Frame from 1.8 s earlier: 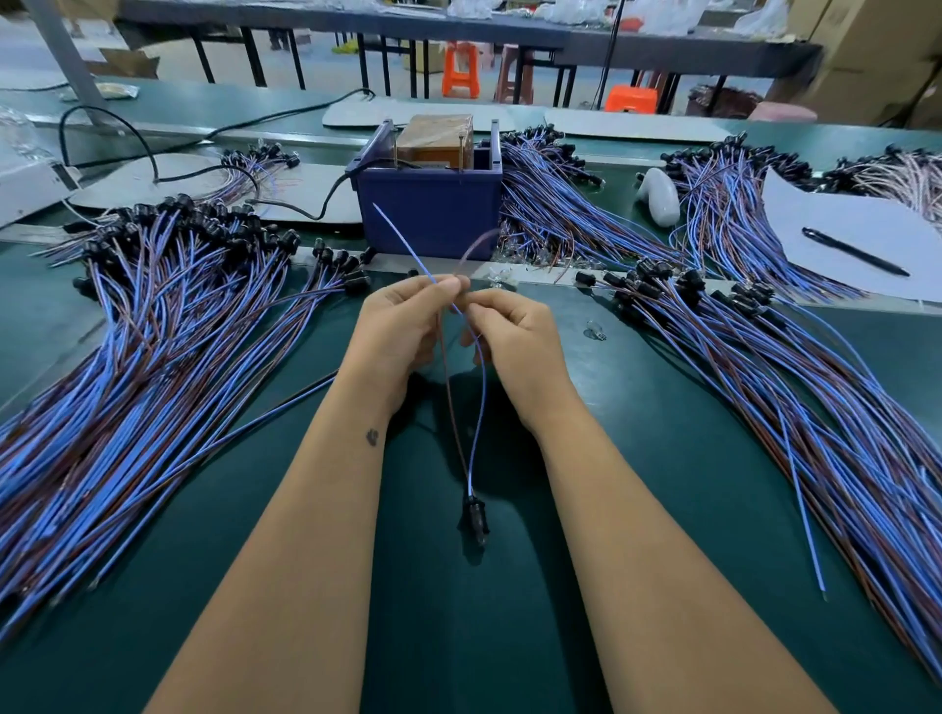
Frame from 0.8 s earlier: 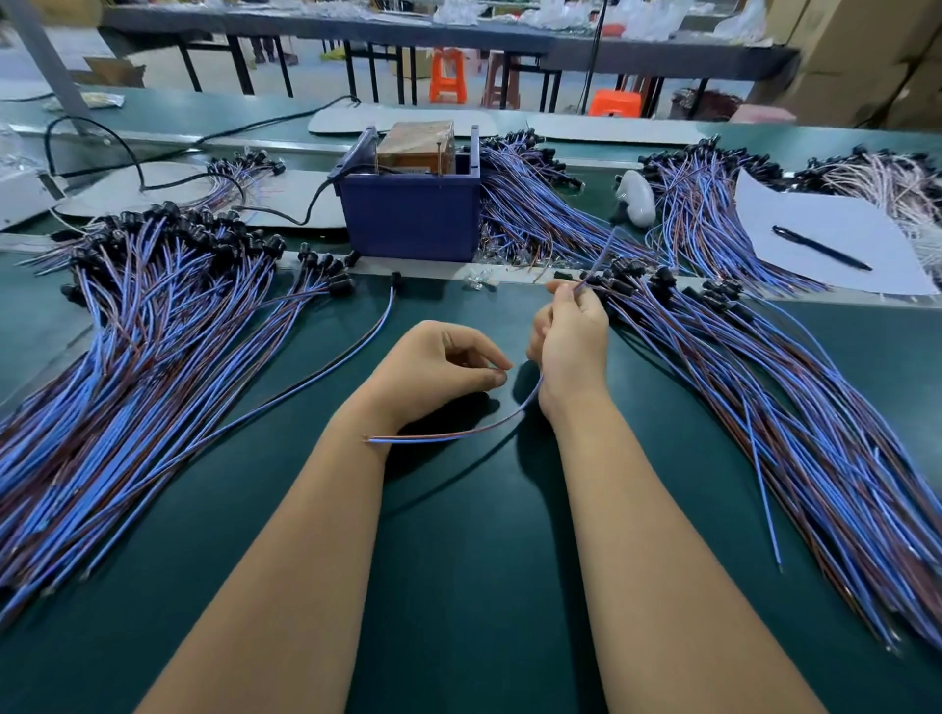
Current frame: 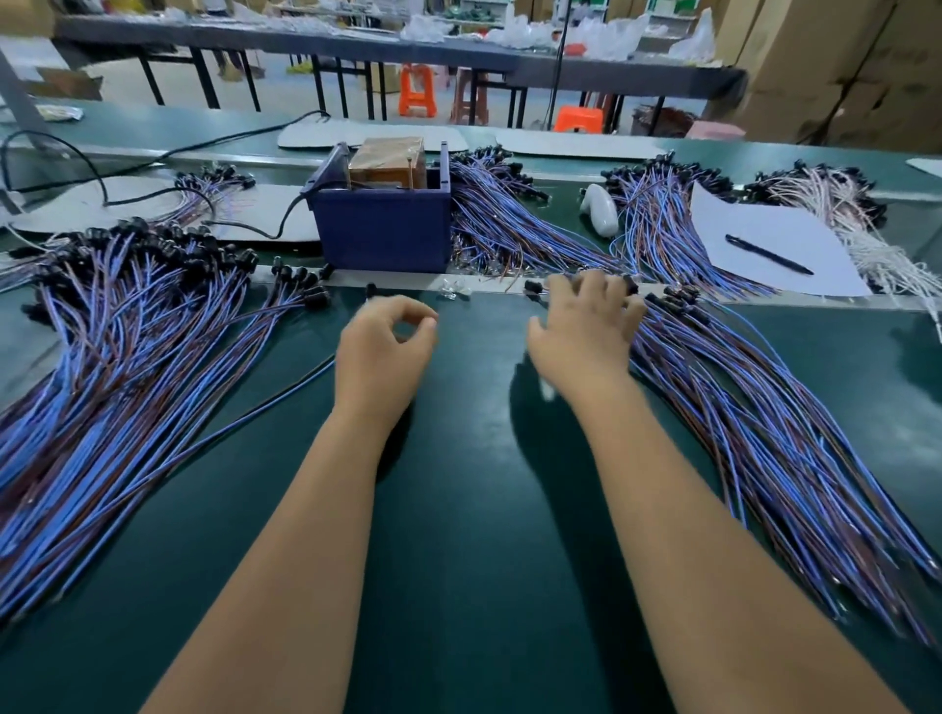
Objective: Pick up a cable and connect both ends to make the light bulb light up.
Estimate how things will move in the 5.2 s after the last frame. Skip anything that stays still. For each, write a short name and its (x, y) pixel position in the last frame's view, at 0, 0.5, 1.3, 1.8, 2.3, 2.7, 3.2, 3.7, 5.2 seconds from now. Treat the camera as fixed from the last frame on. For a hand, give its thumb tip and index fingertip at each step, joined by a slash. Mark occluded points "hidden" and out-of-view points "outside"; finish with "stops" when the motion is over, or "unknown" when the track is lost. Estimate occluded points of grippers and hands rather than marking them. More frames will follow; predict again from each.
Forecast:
blue and brown cable with bulb: (250, 414) (251, 415) (381, 292) (417, 278) (412, 311) (404, 313) (404, 323) (407, 330) (401, 323)
left hand: (426, 323)/(436, 321) (343, 334)/(343, 331) (446, 339)/(473, 333) (355, 289)/(379, 281) (418, 305)/(432, 311) (401, 300)/(420, 309) (370, 297)/(389, 296) (380, 311)/(401, 313) (359, 310)/(378, 307)
right hand: (541, 314)/(555, 288) (422, 340)/(430, 328) (467, 291)/(436, 290) (427, 307)/(430, 282) (401, 335)/(398, 339) (408, 327)/(407, 330) (439, 313)/(433, 304) (437, 323)/(435, 319) (447, 327)/(442, 325)

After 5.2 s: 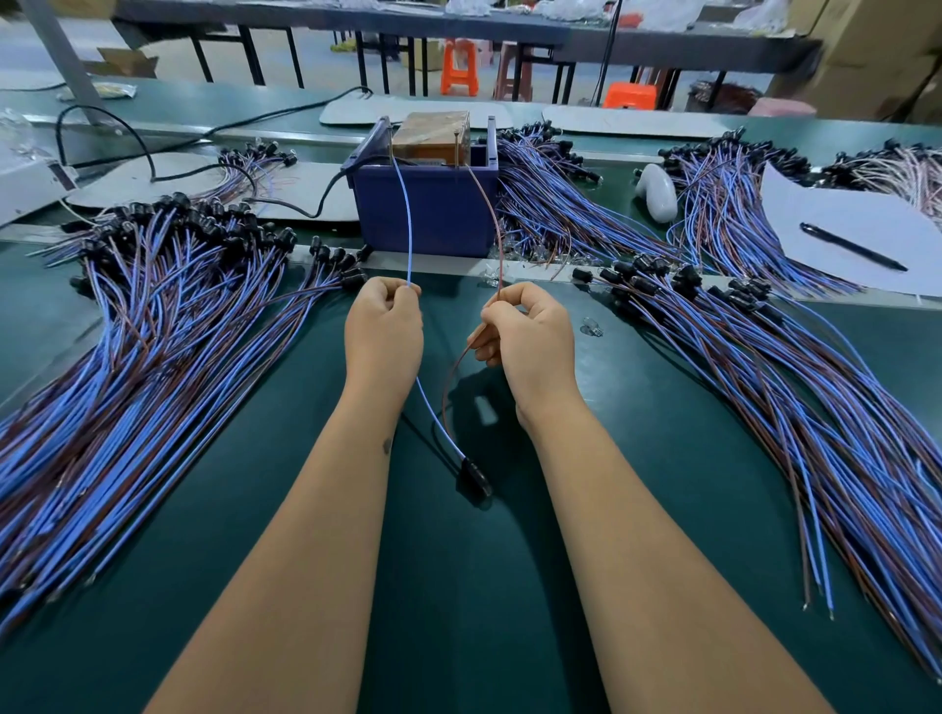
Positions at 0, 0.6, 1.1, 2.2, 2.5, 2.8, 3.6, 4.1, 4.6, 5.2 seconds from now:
blue and brown cable with bulb: (449, 314) (446, 314) (434, 314) (447, 318) (440, 318) (460, 285) (764, 404) (732, 423) stops
left hand: (399, 295)/(419, 292) (390, 293)/(409, 288) (359, 290)/(382, 285) (449, 290)/(467, 295) (417, 275)/(430, 282) (443, 283)/(439, 285) (506, 362)/(532, 361) (405, 315)/(413, 290) (346, 322)/(316, 282) (340, 274)/(352, 266)
right hand: (492, 317)/(487, 314) (487, 318)/(483, 313) (488, 316)/(483, 313) (447, 316)/(443, 313) (440, 332)/(429, 297) (507, 265)/(472, 261) (671, 262)/(672, 294) (454, 327)/(458, 308) (450, 327)/(441, 330) (449, 327)/(437, 332)

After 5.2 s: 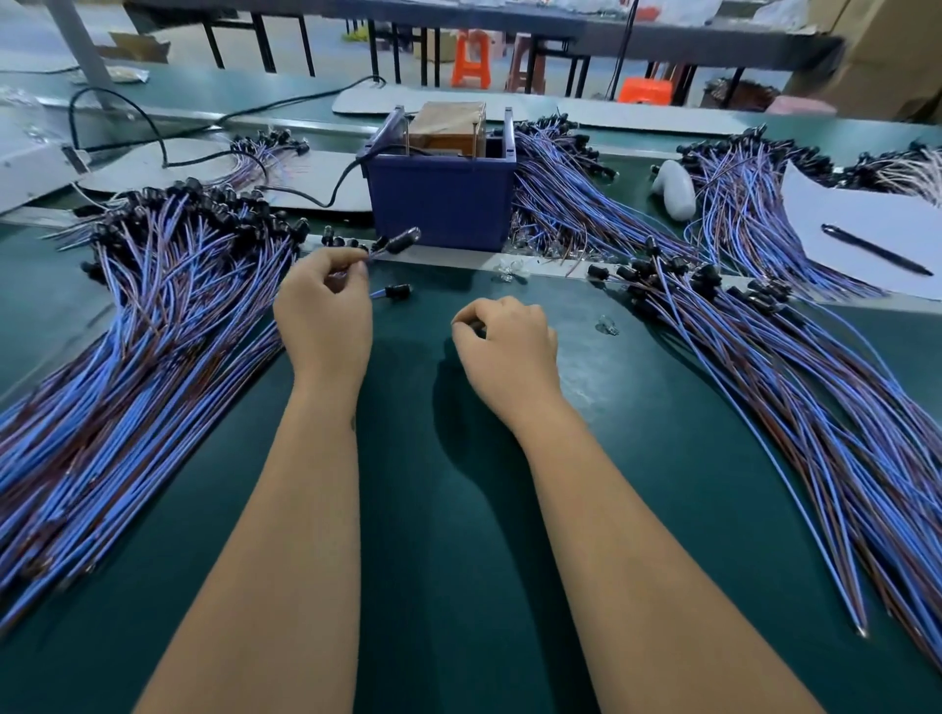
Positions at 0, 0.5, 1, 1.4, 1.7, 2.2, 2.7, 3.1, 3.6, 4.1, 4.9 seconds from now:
blue and brown cable with bulb: (272, 342) (506, 301) (517, 321) (522, 322) (502, 310) (487, 308) (469, 320) (466, 314) stops
left hand: (355, 264)/(366, 256) (512, 293)/(506, 352) (441, 282)/(461, 285) (494, 300)/(518, 294) (493, 295)/(508, 280) (450, 290)/(459, 283) (427, 276)/(440, 281) (400, 293)/(430, 279) (403, 295)/(428, 277) (396, 296)/(425, 287) (391, 293)/(407, 267)
right hand: (464, 322)/(451, 327) (501, 266)/(459, 280) (504, 276)/(493, 278) (518, 283)/(495, 268) (501, 285)/(487, 264) (514, 275)/(507, 273) (520, 296)/(502, 279) (527, 286)/(521, 270) stops

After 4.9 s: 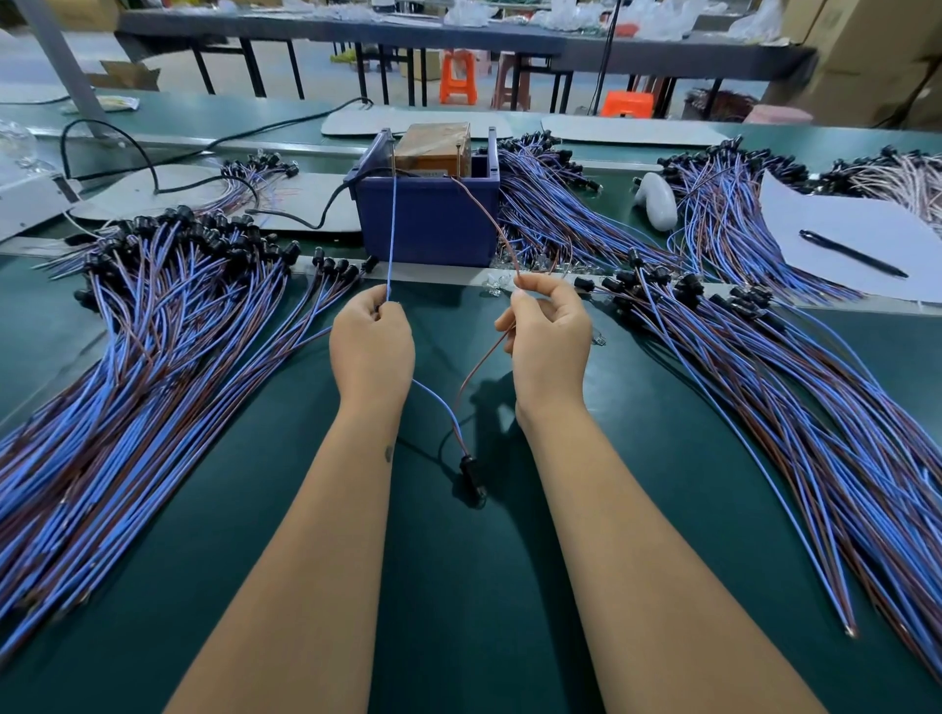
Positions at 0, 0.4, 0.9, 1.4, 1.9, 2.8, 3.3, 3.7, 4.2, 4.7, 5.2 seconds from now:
blue and brown cable with bulb: (453, 328) (453, 328) (452, 327) (454, 328) (462, 326) (519, 344) (594, 365) (803, 429) hidden hidden hidden
blue and brown cable with bulb: (244, 386) (244, 386) (244, 386) (244, 386) (244, 386) (244, 386) (244, 386) (244, 386) (250, 386) (335, 306) (522, 321)
left hand: (381, 312)/(396, 285) (384, 312)/(407, 288) (384, 312)/(411, 291) (386, 311)/(414, 299) (446, 295)/(465, 313) (510, 361)/(534, 333) (516, 380)/(542, 354) (520, 379)/(547, 367) (352, 335)/(345, 305) (405, 279)/(434, 260) (492, 350)/(503, 391)
right hand: (518, 296)/(512, 283) (524, 297)/(517, 281) (524, 295)/(518, 281) (531, 296)/(527, 280) (461, 307)/(445, 289) (558, 271)/(535, 276) (569, 251)/(542, 291) (697, 307)/(698, 318) (449, 340)/(456, 316) (475, 300)/(448, 309) (514, 293)/(496, 282)

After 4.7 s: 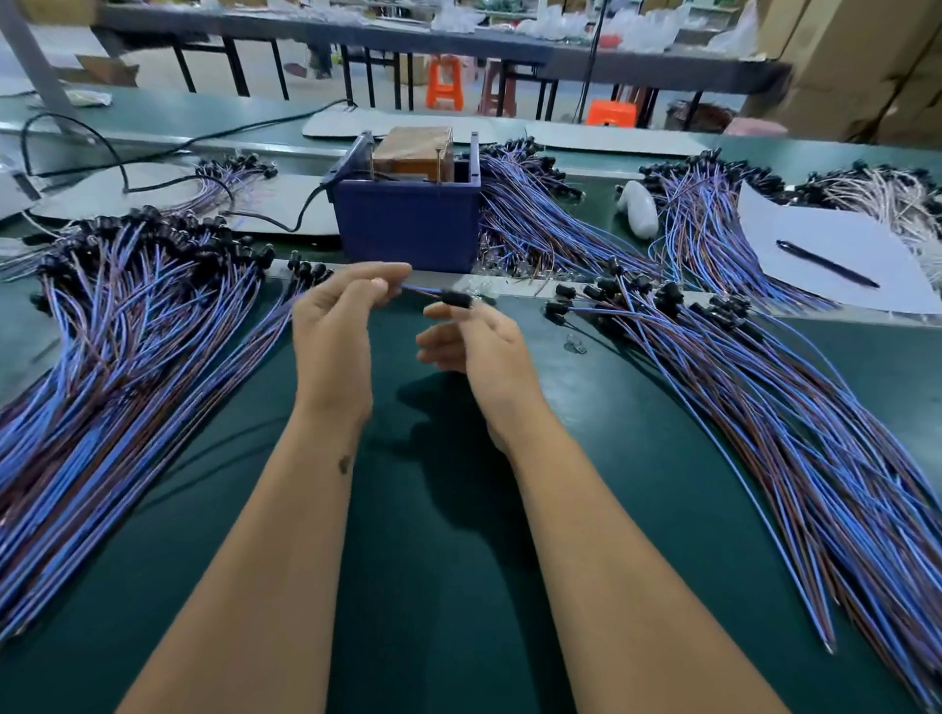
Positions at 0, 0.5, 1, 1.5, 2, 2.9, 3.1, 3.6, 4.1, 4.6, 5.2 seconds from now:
blue and brown cable with bulb: (294, 317) (495, 333) (463, 340) (435, 348) (430, 340) (419, 337) (417, 336) (421, 336) (410, 337) stops
left hand: (380, 285)/(410, 267) (469, 359)/(480, 402) (442, 304)/(462, 314) (382, 304)/(407, 310) (376, 307)/(398, 298) (334, 311)/(356, 303) (327, 311)/(351, 300) (324, 318)/(347, 302) (312, 316)/(332, 295) stops
right hand: (454, 307)/(426, 316) (494, 300)/(476, 289) (448, 317)/(439, 328) (490, 307)/(471, 310) (490, 309)/(471, 312) (495, 325)/(488, 332) (498, 325)/(488, 333) (515, 326)/(506, 333) (504, 325)/(493, 334) stops

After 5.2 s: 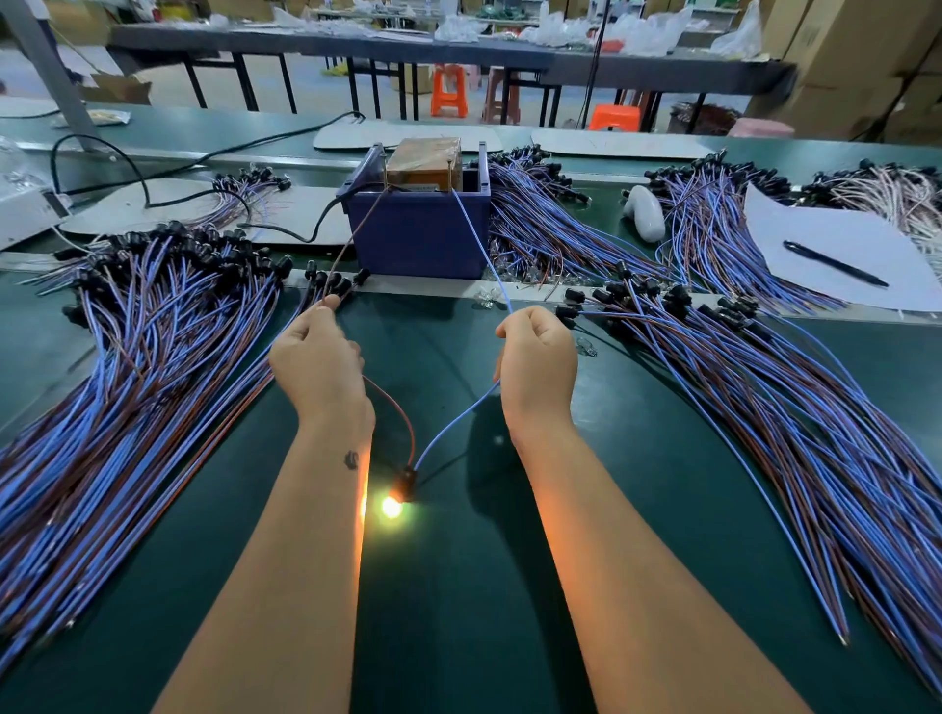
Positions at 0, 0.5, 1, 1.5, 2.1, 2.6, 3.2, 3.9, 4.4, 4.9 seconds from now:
blue and brown cable with bulb: (428, 343) (439, 346) (471, 319) (616, 415) hidden hidden hidden hidden hidden hidden
blue and brown cable with bulb: hidden hidden hidden hidden hidden hidden (278, 371) (511, 363) (478, 345) (463, 347)
left hand: (328, 325)/(347, 302) (430, 303)/(447, 305) (455, 317)/(459, 324) (637, 411)/(645, 408) (566, 348)/(570, 378) (356, 348)/(344, 331) (343, 307)/(341, 309) (480, 324)/(477, 363) (466, 313)/(480, 315) (420, 302)/(436, 306)
right hand: (513, 330)/(504, 342) (444, 322)/(420, 316) (526, 289)/(496, 300) (628, 298)/(617, 331) (561, 302)/(548, 290) (429, 359)/(424, 359) (433, 350)/(417, 357) (498, 299)/(486, 292) (465, 324)/(454, 331) (502, 308)/(491, 308)

